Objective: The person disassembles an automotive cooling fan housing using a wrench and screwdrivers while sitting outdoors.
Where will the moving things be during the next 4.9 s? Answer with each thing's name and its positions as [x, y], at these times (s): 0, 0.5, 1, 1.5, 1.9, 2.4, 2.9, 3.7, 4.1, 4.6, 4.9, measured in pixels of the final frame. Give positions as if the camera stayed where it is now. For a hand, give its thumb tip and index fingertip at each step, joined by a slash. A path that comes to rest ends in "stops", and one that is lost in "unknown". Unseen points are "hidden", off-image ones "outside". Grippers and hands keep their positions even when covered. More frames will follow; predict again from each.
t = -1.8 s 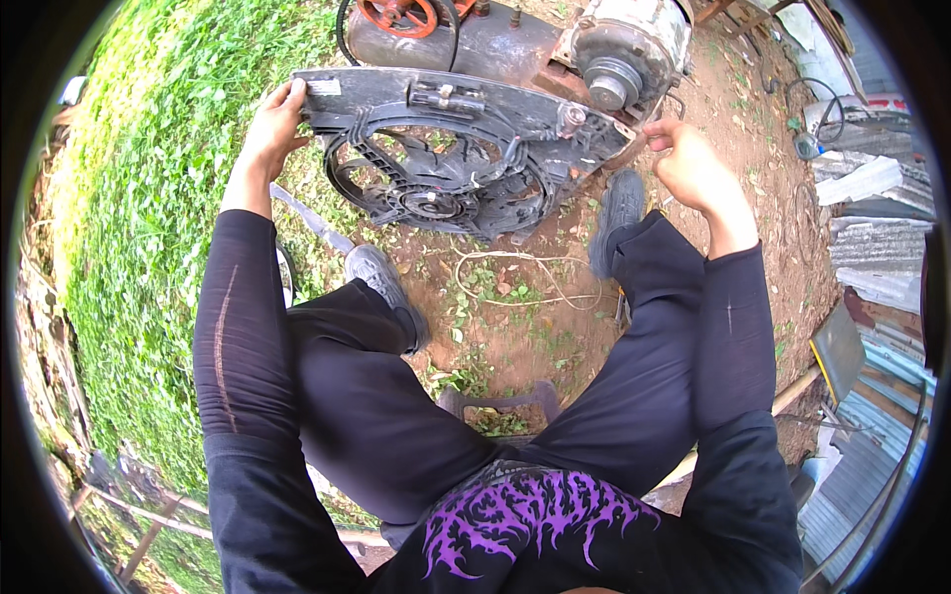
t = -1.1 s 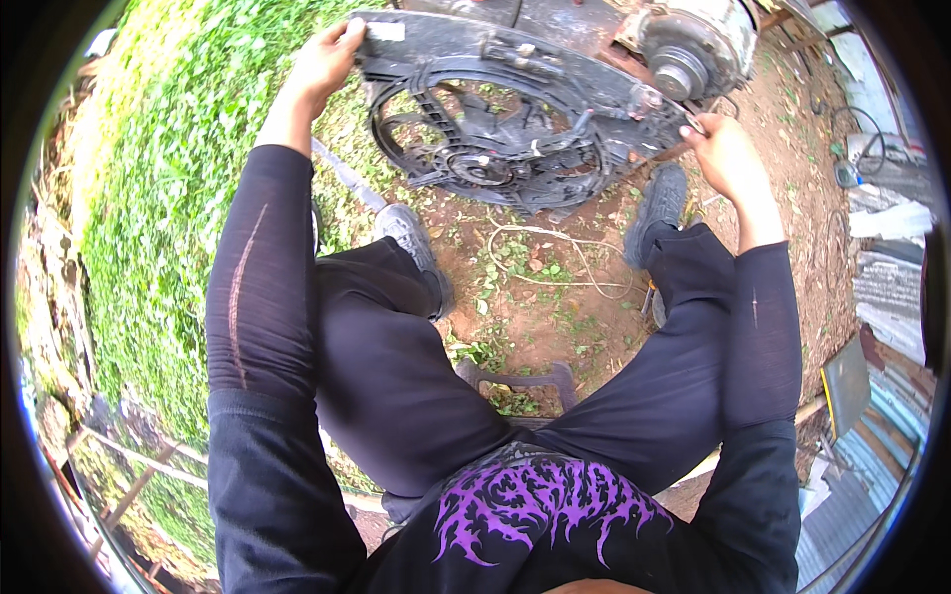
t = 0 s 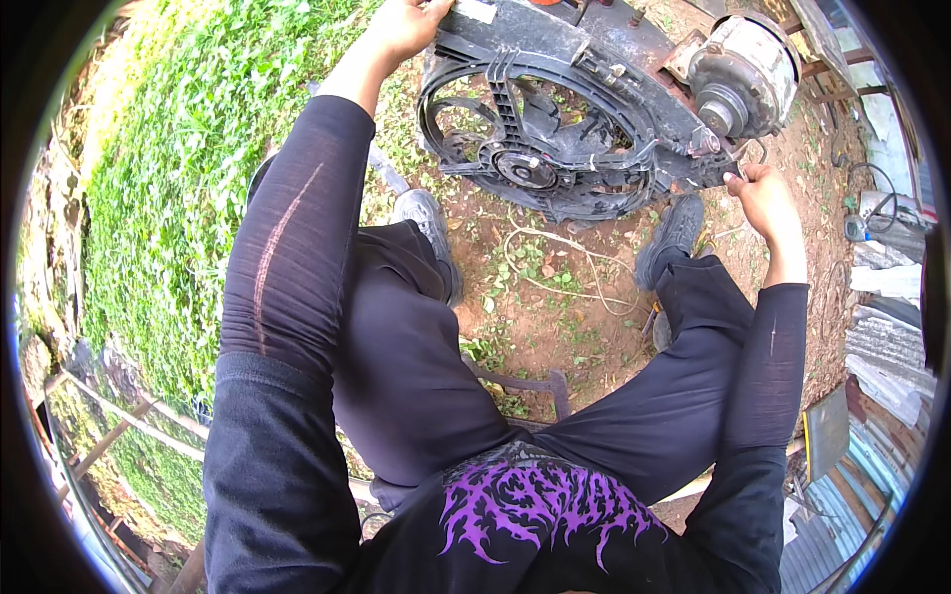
black radiator fan and shroud assembly: [557, 119] [535, 130] [454, 240] [455, 221] [460, 213] [468, 204] [468, 208] [463, 210] [468, 205] [476, 200] [465, 202]
silver open-end wrench: hidden hidden [706, 325] [716, 303] [720, 297] [724, 293] [725, 296] [729, 299] [635, 317] [559, 330] [528, 334]
left hand: outside [383, 20]/[395, 29] [324, 153]/[323, 174] [338, 153]/[326, 161] [352, 120]/[349, 127] [361, 101]/[352, 101] [364, 88]/[357, 93] [361, 84]/[355, 81] [364, 91]/[357, 90] [385, 88]/[376, 92] [405, 92]/[367, 97]
right hand: [728, 177]/[740, 191] [701, 213]/[710, 217] [599, 342]/[626, 336] [623, 270]/[638, 277] [629, 268]/[639, 271] [627, 263]/[643, 265] [628, 267]/[643, 270] [634, 261]/[642, 261] [642, 251]/[647, 252] [581, 260]/[584, 265] [541, 265]/[523, 286]

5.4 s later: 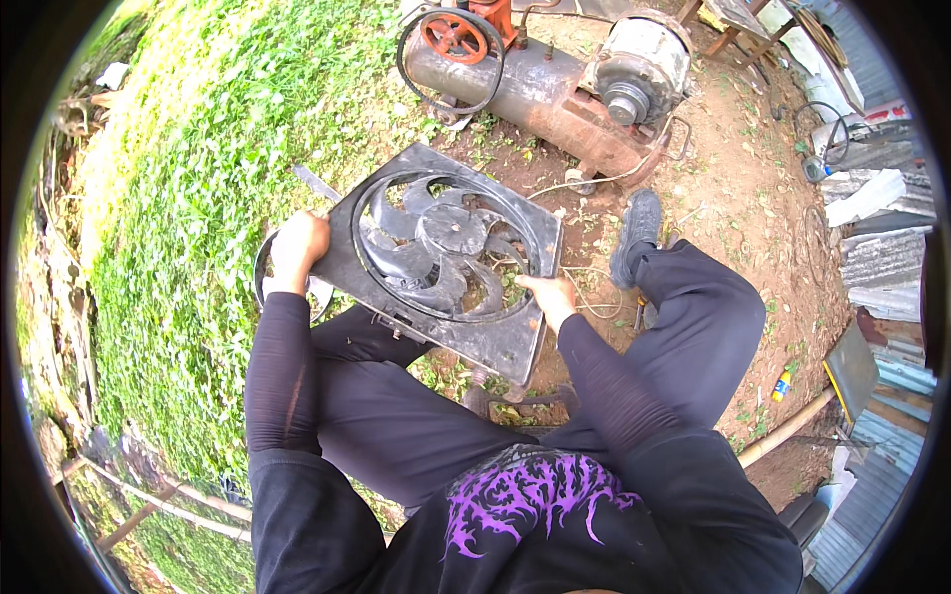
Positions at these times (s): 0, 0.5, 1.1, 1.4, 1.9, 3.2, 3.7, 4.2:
black radiator fan and shroud assembly: [440, 252] [453, 205] [506, 196] [509, 231] [543, 233] [549, 190] stops
silver open-end wrench: hidden hidden [626, 103] [597, 124] [607, 145] [669, 168] [650, 163] [545, 180]
left hand: [334, 208]/[320, 221] [349, 246]/[341, 261] [406, 218]/[419, 225] [299, 190]/[294, 185] [494, 229]/[487, 186] [523, 143]/[497, 124] [495, 113]/[487, 114] [471, 130]/[470, 120]
right hand: [527, 275]/[535, 283] [532, 173]/[559, 160] [536, 127]/[535, 112] [539, 166]/[531, 157] [560, 185]/[556, 176] [664, 165]/[662, 160] [667, 165]/[657, 161] [546, 209]/[542, 213]

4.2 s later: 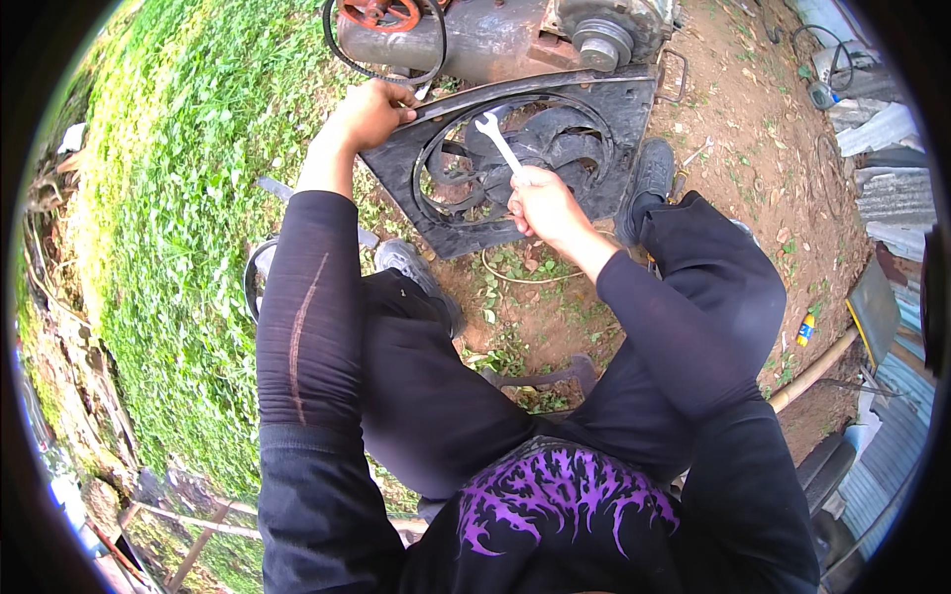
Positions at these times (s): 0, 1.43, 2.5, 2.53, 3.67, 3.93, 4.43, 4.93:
silver open-end wrench: [508, 154] [433, 153] [455, 149] [455, 149] [486, 129] [484, 126] [481, 139] [459, 146]
left hand: [411, 114]/[409, 103] [421, 106]/[419, 99] [438, 99]/[432, 103] stops
right hand: [515, 189]/[512, 194] [432, 153]/[420, 161] [447, 155]/[444, 167] [447, 156]/[445, 166] [490, 129]/[491, 124] [496, 126]/[499, 124] [481, 141]/[484, 151] [458, 150]/[449, 164]

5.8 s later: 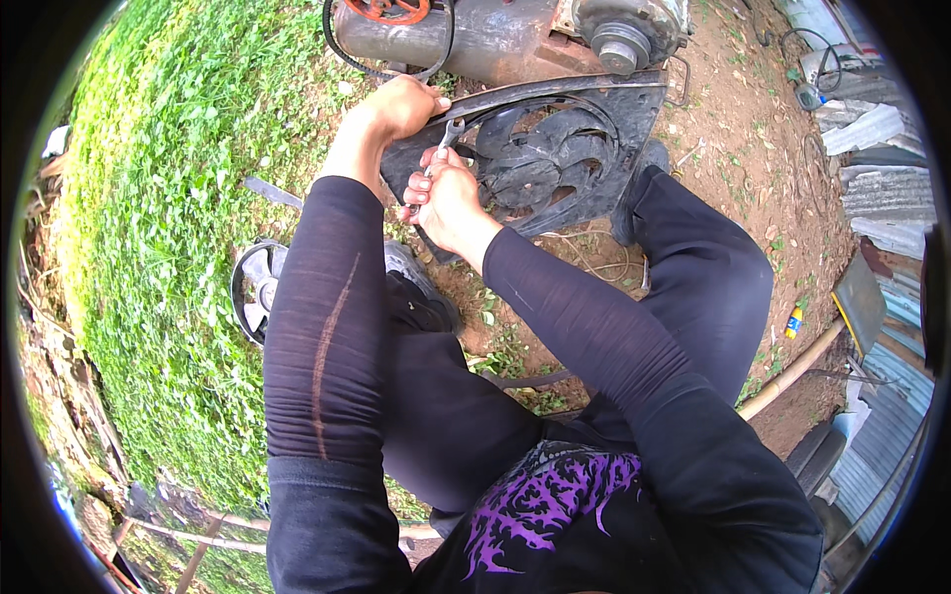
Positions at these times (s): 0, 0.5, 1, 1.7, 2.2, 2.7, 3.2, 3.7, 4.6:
black radiator fan and shroud assembly: [530, 159] [531, 158] [539, 191] [537, 223] [537, 231] [536, 228] [540, 215] [534, 214] [532, 217]
silver open-end wrench: [441, 151] [440, 161] [471, 227] [517, 300] [525, 307] [520, 298] [527, 278] [511, 293] [514, 281]
left hand: [446, 104]/[437, 105] [442, 113]/[441, 117] [463, 199]/[464, 192] [489, 277]/[507, 263] [499, 277]/[513, 271] [495, 276]/[497, 268] [492, 272]/[499, 255] [488, 265]/[494, 258] [483, 260]/[487, 254]
right hand: [436, 151]/[423, 162] [436, 159]/[423, 170] [469, 222]/[456, 256] [521, 285]/[512, 315] [527, 287]/[493, 286] [524, 290]/[522, 323] [519, 281]/[532, 308] [514, 283]/[514, 318] [510, 281]/[515, 309]

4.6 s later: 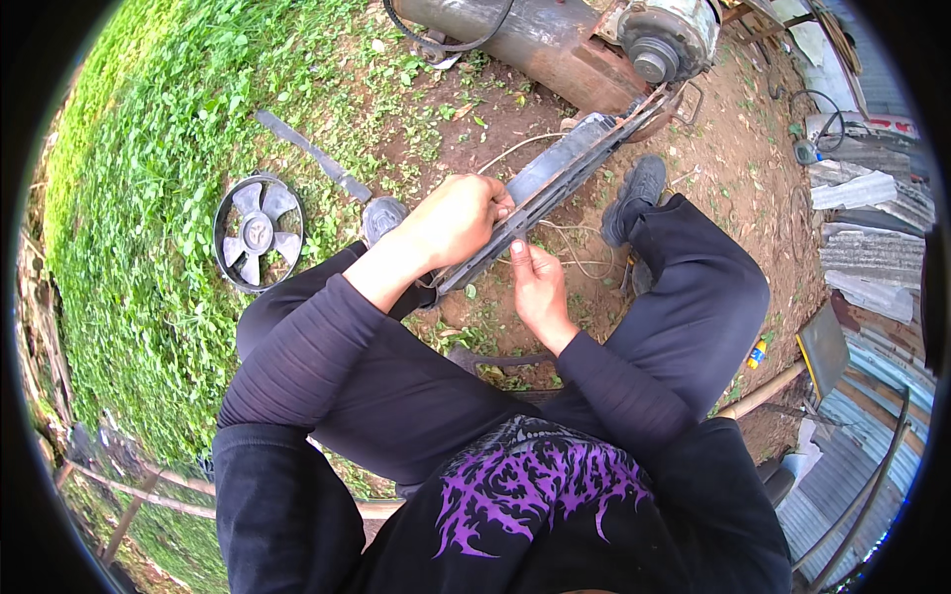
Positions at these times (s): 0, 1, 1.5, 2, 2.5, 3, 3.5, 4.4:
silver open-end wrench: [519, 244] [506, 241] [502, 240] [505, 236] [519, 223] [503, 231] [500, 250] [558, 193]
left hand: [500, 211]/[502, 208] [491, 198]/[495, 195] [495, 196]/[500, 201] [498, 188]/[501, 194] [489, 189]/[498, 193] [490, 189]/[496, 193] [488, 181]/[497, 188] [500, 189]/[483, 150]
right hand: [516, 241]/[514, 272] [508, 225]/[506, 265] [513, 220]/[498, 263] [512, 215]/[504, 262] [520, 220]/[521, 224] [507, 217]/[500, 248] [503, 220]/[498, 245] [554, 202]/[553, 211]

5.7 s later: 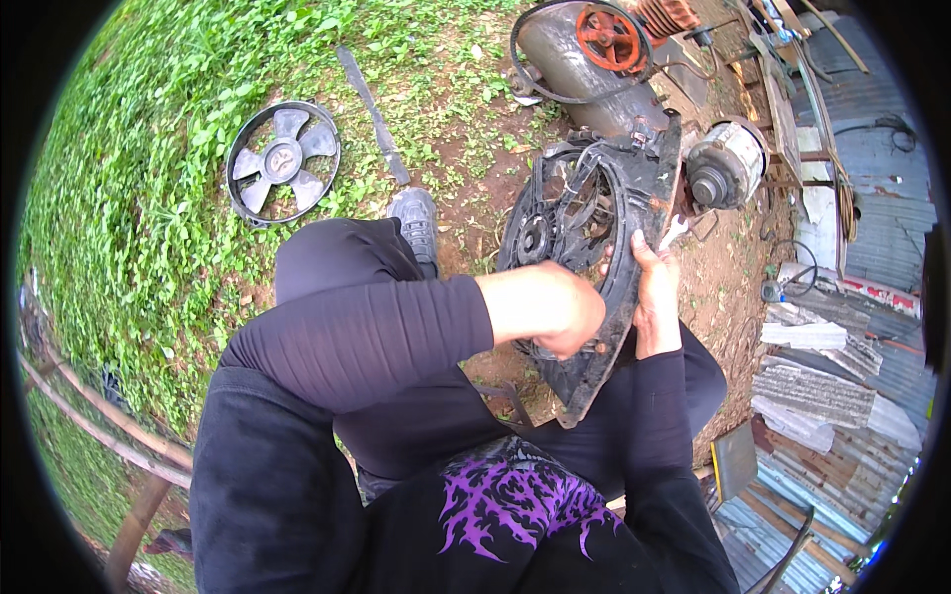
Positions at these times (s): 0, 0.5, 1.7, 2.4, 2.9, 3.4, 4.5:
black radiator fan and shroud assembly: [594, 245] [618, 172] [575, 186] [569, 187] [569, 195] [632, 188] [683, 233]
silver open-end wrench: [669, 238] hidden [647, 260] [661, 247] [652, 269] [694, 276] [685, 273]
left hand: [549, 349]/[548, 325] [436, 1]/[416, 22] [528, 41]/[516, 53] [630, 126]/[603, 123] [539, 33]/[474, 31] [607, 70]/[558, 58] [645, 215]/[628, 181]
right hand: [637, 232]/[630, 233] [706, 238]/[690, 219] [621, 252]/[626, 242] [630, 233]/[645, 228] [627, 255]/[645, 248] [666, 253]/[677, 248] [664, 298]/[673, 272]

